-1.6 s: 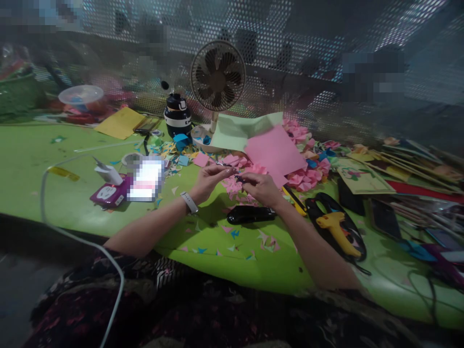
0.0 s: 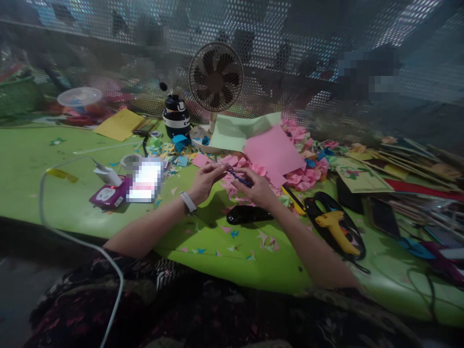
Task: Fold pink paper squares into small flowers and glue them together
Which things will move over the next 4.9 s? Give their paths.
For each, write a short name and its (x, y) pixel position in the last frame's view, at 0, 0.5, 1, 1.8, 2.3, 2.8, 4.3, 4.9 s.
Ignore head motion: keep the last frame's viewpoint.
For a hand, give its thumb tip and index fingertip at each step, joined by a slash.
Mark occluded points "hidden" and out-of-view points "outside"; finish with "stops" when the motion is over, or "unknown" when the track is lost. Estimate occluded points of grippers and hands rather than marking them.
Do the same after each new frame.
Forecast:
small blue-handled scissors: (241, 177) (236, 175) (236, 173) (238, 176) (237, 175) (240, 177) (254, 168) (249, 175)
right hand: (233, 182)/(231, 173) (236, 178)/(231, 178) (236, 177)/(230, 175) (233, 178)/(229, 178) (235, 177)/(231, 178) (235, 179)/(231, 178) (245, 169)/(248, 172) (238, 177)/(241, 179)

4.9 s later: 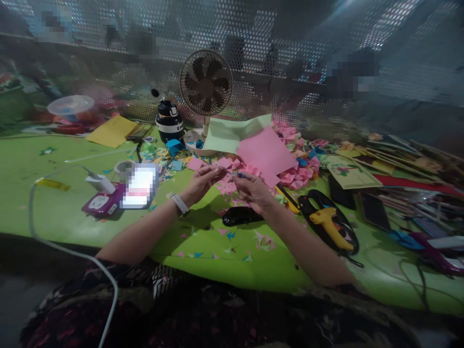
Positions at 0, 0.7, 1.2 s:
small folded pink paper: (226, 173) (235, 181) (235, 180)
left hand: (221, 171)/(220, 172) (235, 186)/(234, 183) (233, 184)/(231, 182)

